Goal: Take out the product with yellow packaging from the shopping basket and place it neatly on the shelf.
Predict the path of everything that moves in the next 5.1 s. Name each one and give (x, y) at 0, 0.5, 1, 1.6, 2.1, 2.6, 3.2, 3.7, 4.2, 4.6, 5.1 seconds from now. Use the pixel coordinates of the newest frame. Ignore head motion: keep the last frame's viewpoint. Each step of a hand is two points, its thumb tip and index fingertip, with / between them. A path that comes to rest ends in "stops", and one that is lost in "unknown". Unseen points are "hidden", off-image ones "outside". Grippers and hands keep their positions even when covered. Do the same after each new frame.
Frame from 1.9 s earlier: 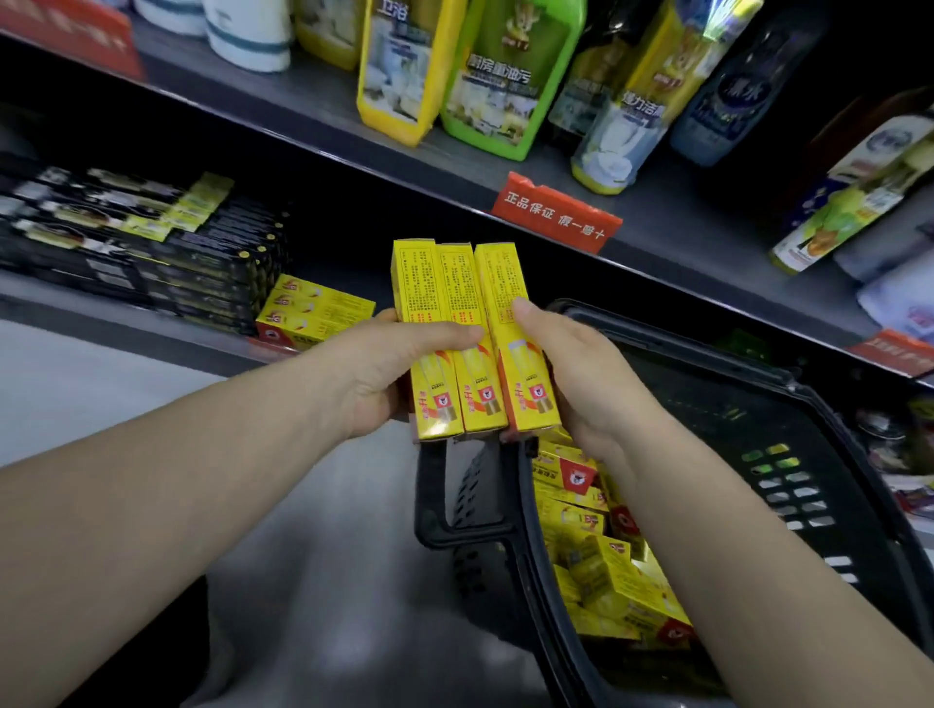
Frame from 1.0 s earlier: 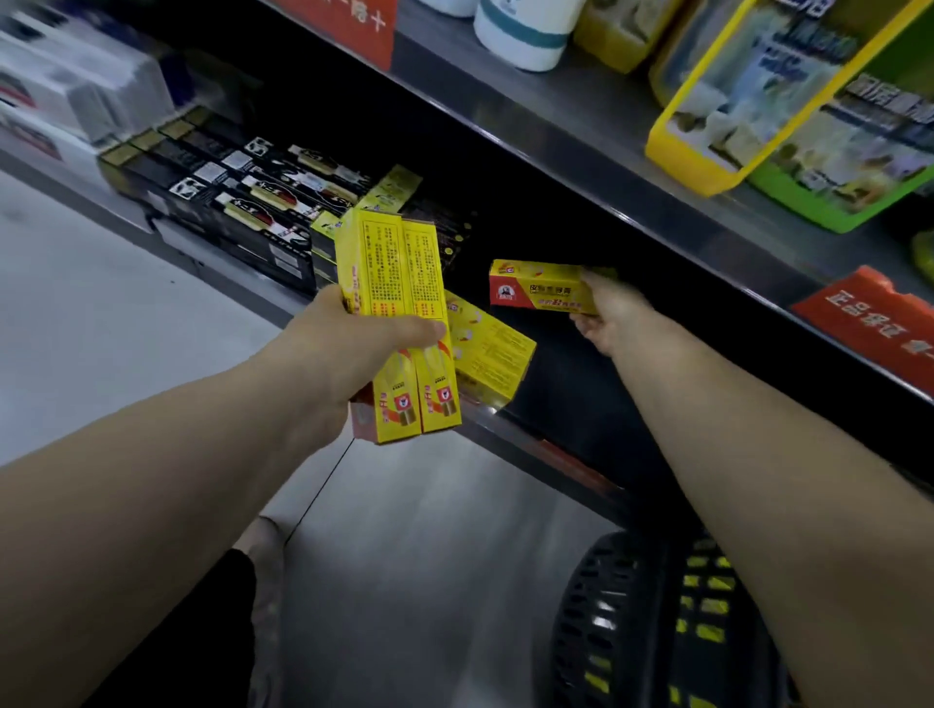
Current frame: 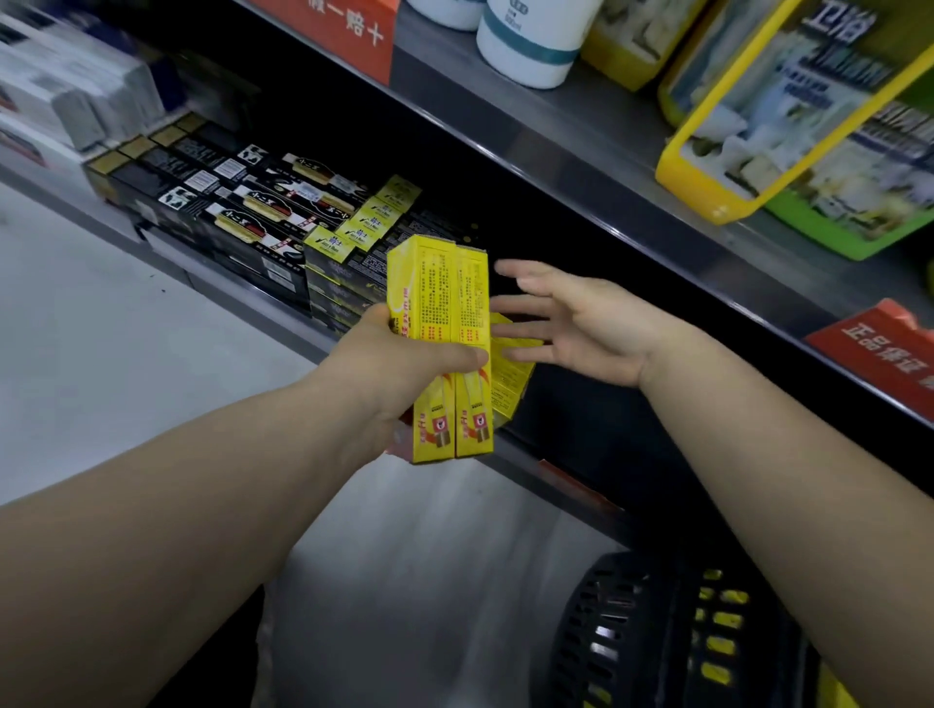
yellow shoe cream box with red end: (473, 350) (567, 312) (504, 305) stops
yellow shoe cream box with red end: (425, 350) (425, 352) (423, 345) (452, 362) (563, 315) (504, 285) (509, 291) stops
left hand: (490, 355)/(447, 318) (488, 349)/(435, 312) (477, 330)/(430, 314) (513, 354)/(458, 337) (475, 371)/(465, 332) (476, 355)/(477, 334) (591, 425)/(603, 404) outside outside outside outside
right hand: (506, 285)/(491, 267) (619, 284)/(600, 307) (528, 318)/(540, 318) (489, 368)/(461, 238) (574, 332)/(586, 307) (525, 307)/(528, 294) (560, 341)/(556, 324) outside/(897, 640) (867, 685)/(887, 653) outside outside

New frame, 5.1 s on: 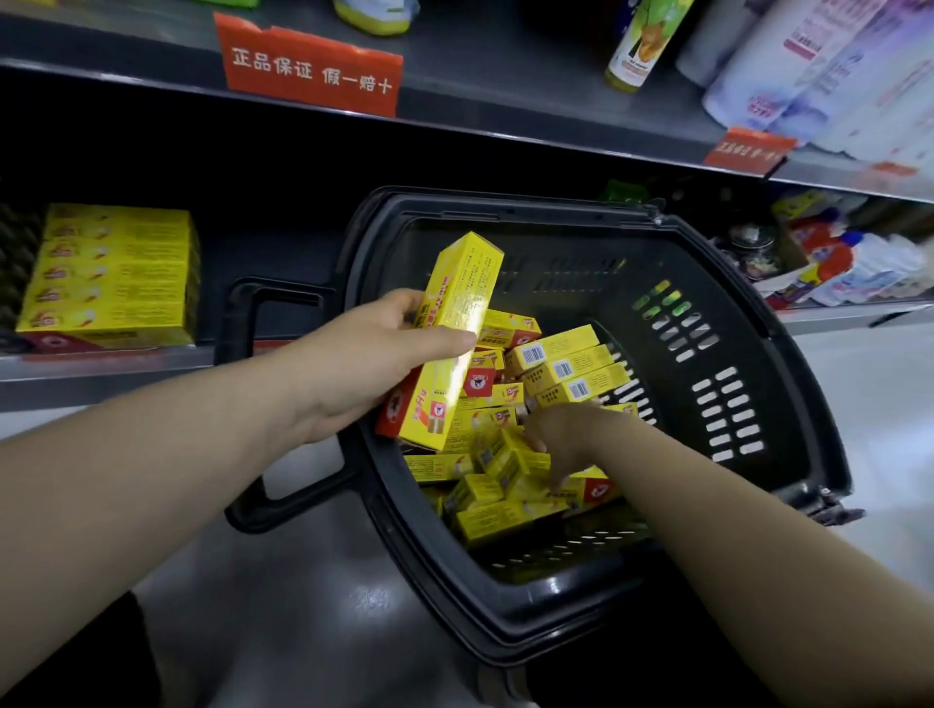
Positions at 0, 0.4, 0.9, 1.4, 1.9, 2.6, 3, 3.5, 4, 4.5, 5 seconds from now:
yellow shoe cream box with red end: (444, 340) (440, 323) (454, 328) (327, 275) outside outside outside outside outside outside outside
yellow shoe cream box with red end: (522, 464) (514, 366) (485, 331) (444, 287) (158, 265) outside outside outside outside outside outside
yellow shoe cream box with red end: hidden hidden hidden (515, 362) (296, 289) (103, 243) (111, 281) (113, 301) (118, 309) (93, 304) (85, 299)
left hand: (473, 339)/(461, 304) (474, 325)/(469, 314) (490, 346)/(465, 304) (450, 297)/(450, 277) (167, 271)/(209, 251) outside outside outside outside outside outside
right hand: (551, 489)/(537, 451) (507, 320)/(520, 321) (529, 413)/(513, 385) (492, 337)/(499, 335) (192, 163)/(237, 185) (103, 196)/(133, 220) (98, 250)/(143, 266) (114, 318)/(172, 277) (169, 318)/(156, 269) (102, 295)/(75, 217) outside

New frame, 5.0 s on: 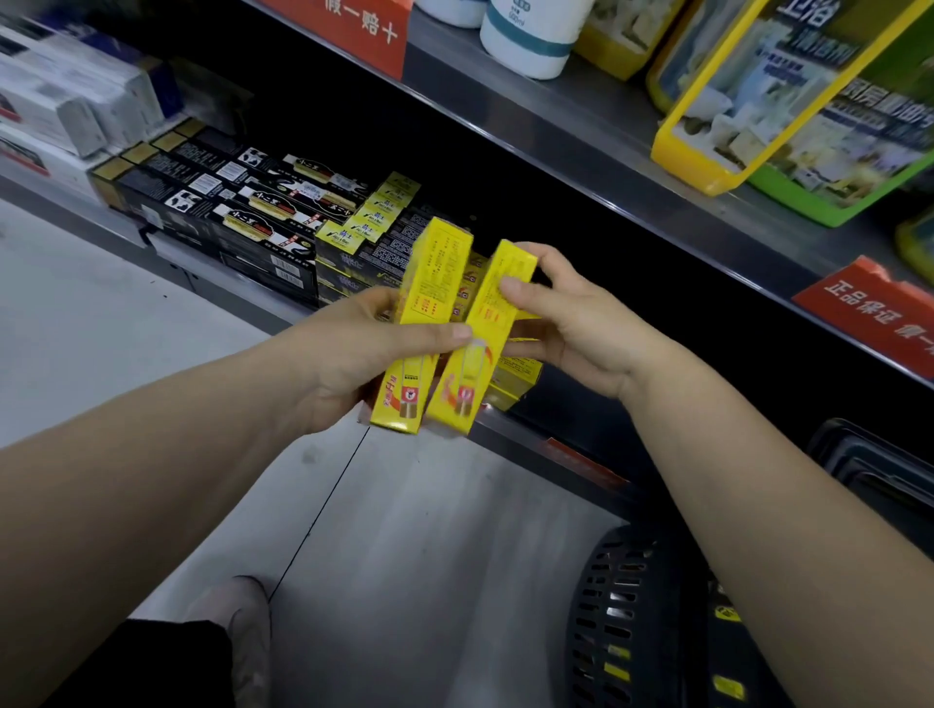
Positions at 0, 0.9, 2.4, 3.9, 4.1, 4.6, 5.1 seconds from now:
yellow shoe cream box with red end: (422, 326) (386, 307) (537, 284) (498, 306) stops
yellow shoe cream box with red end: (483, 337) (495, 318) (492, 326) stops
yellow shoe cream box with red end: hidden hidden hidden outside (876, 697) outside outside
left hand: (467, 340)/(444, 308) (430, 311)/(385, 276) (436, 323)/(440, 301) outside outside outside/(901, 644) outside/(933, 675)
right hand: (493, 284)/(492, 263) (492, 335)/(526, 318) (556, 299)/(574, 272) outside/(875, 697) (783, 668)/(796, 594) (886, 693)/(924, 676) outside/(796, 700)

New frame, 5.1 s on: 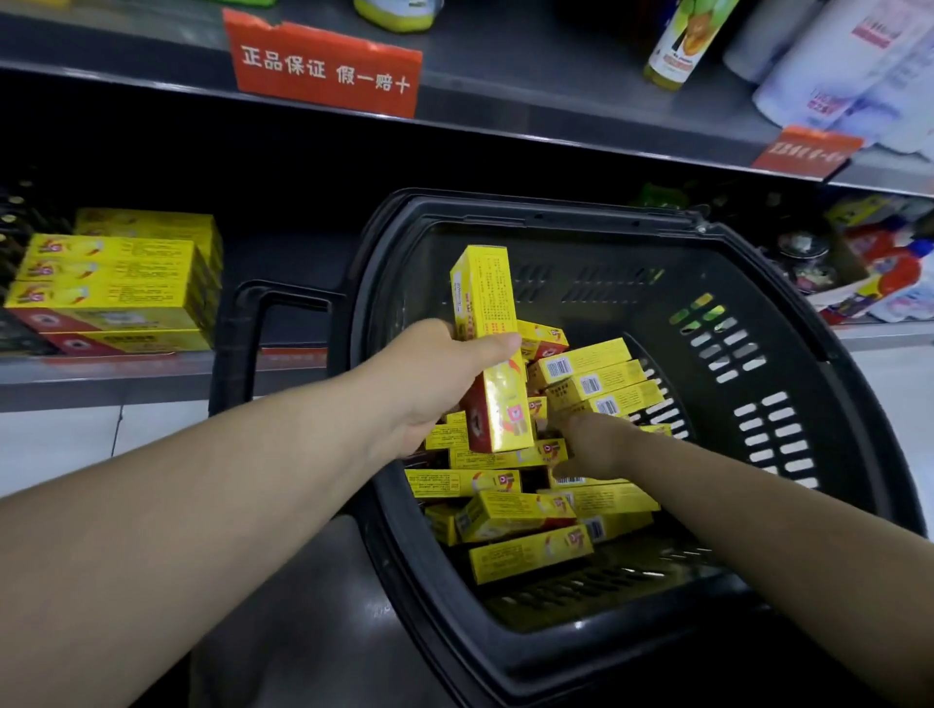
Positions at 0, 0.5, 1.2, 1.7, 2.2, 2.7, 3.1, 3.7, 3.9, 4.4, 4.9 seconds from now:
yellow shoe cream box with red end: (490, 349) (475, 362) (452, 321) (397, 306) (211, 302) outside outside outside outside outside outside
yellow shoe cream box with red end: hidden (563, 385) (504, 293) (479, 285) (359, 261) (20, 262) outside outside outside outside (139, 164)
yellow shoe cream box with red end: hidden hidden hidden hidden (453, 280) (225, 289) (172, 194) (142, 227) (143, 232) (131, 230) (116, 228)
left hand: (523, 337)/(507, 348) (508, 340)/(506, 357) (523, 316)/(508, 288) (503, 309)/(495, 291) (395, 282)/(397, 268) (66, 278)/(129, 268) outside outside outside outside outside
right hand: (551, 471)/(545, 433) (583, 391)/(600, 372) (519, 445)/(508, 412) (524, 437)/(514, 419) (431, 386)/(457, 347) (141, 260)/(142, 187) (156, 143)/(196, 171) (142, 211)/(174, 233) (146, 230)/(175, 225) outside (182, 123)/(199, 151)

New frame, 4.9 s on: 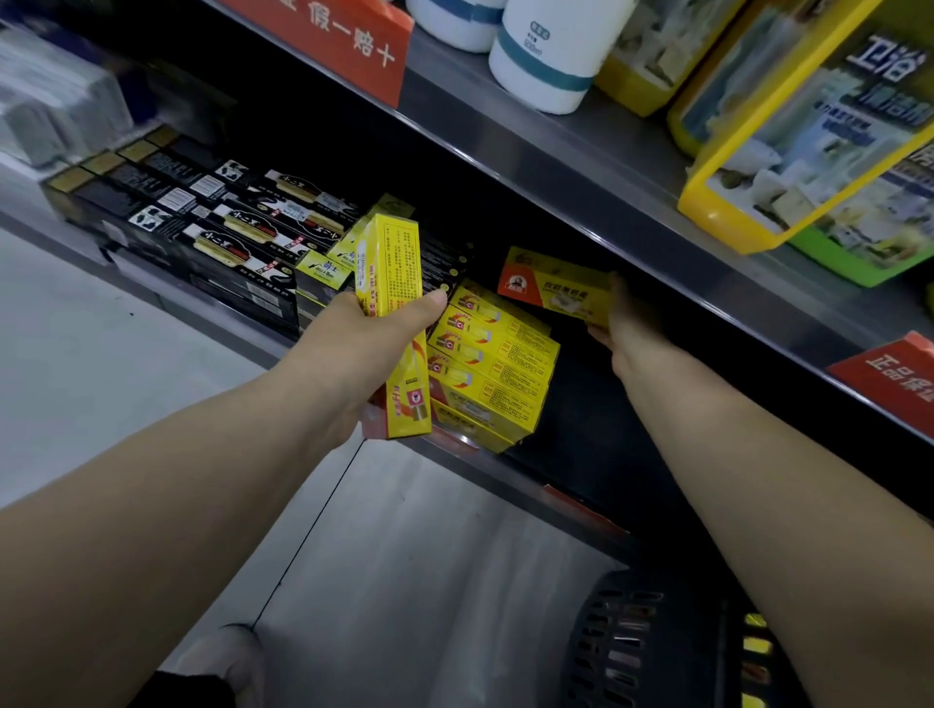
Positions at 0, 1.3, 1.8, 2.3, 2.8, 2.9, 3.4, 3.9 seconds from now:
yellow shoe cream box with red end: (393, 326) (583, 306) (521, 286) (512, 288) (527, 294) stops
yellow shoe cream box with red end: (558, 288) (515, 307) stops
left hand: (442, 278)/(410, 296) (482, 348)/(451, 310) (477, 352)/(458, 320) (483, 367)/(469, 337) (557, 408)/(559, 386) (615, 460)/(625, 437) outside outside
right hand: (614, 273)/(597, 290) (627, 292)/(618, 305) (547, 293)/(547, 302) (538, 299)/(528, 286) (582, 339)/(564, 319) (640, 395)/(628, 379) outside outside

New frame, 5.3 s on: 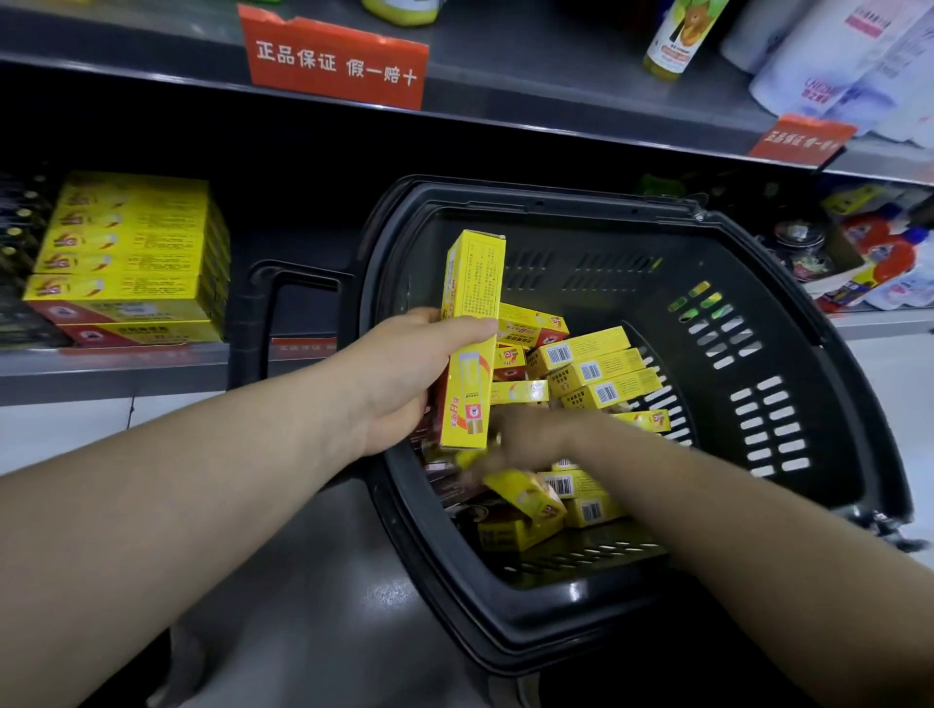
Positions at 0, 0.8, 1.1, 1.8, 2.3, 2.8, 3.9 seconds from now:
yellow shoe cream box with red end: (468, 340) (457, 324) (468, 331) (440, 285) (50, 238) outside outside
yellow shoe cream box with red end: (514, 485) (503, 340) (513, 348) (491, 291) (119, 222) outside outside
yellow shoe cream box with red end: (518, 531) (518, 531) (519, 531) (536, 409) (259, 223) (95, 211) (99, 268)
left hand: (498, 328)/(493, 324) (513, 345)/(488, 318) (518, 344)/(493, 312) (494, 283)/(472, 278) (121, 213)/(126, 209) outside outside
right hand: (458, 478)/(461, 429) (485, 416)/(482, 432) (537, 508)/(492, 500) (511, 358)/(502, 324) (289, 115)/(328, 194) (134, 202)/(173, 186) (161, 287)/(142, 240)

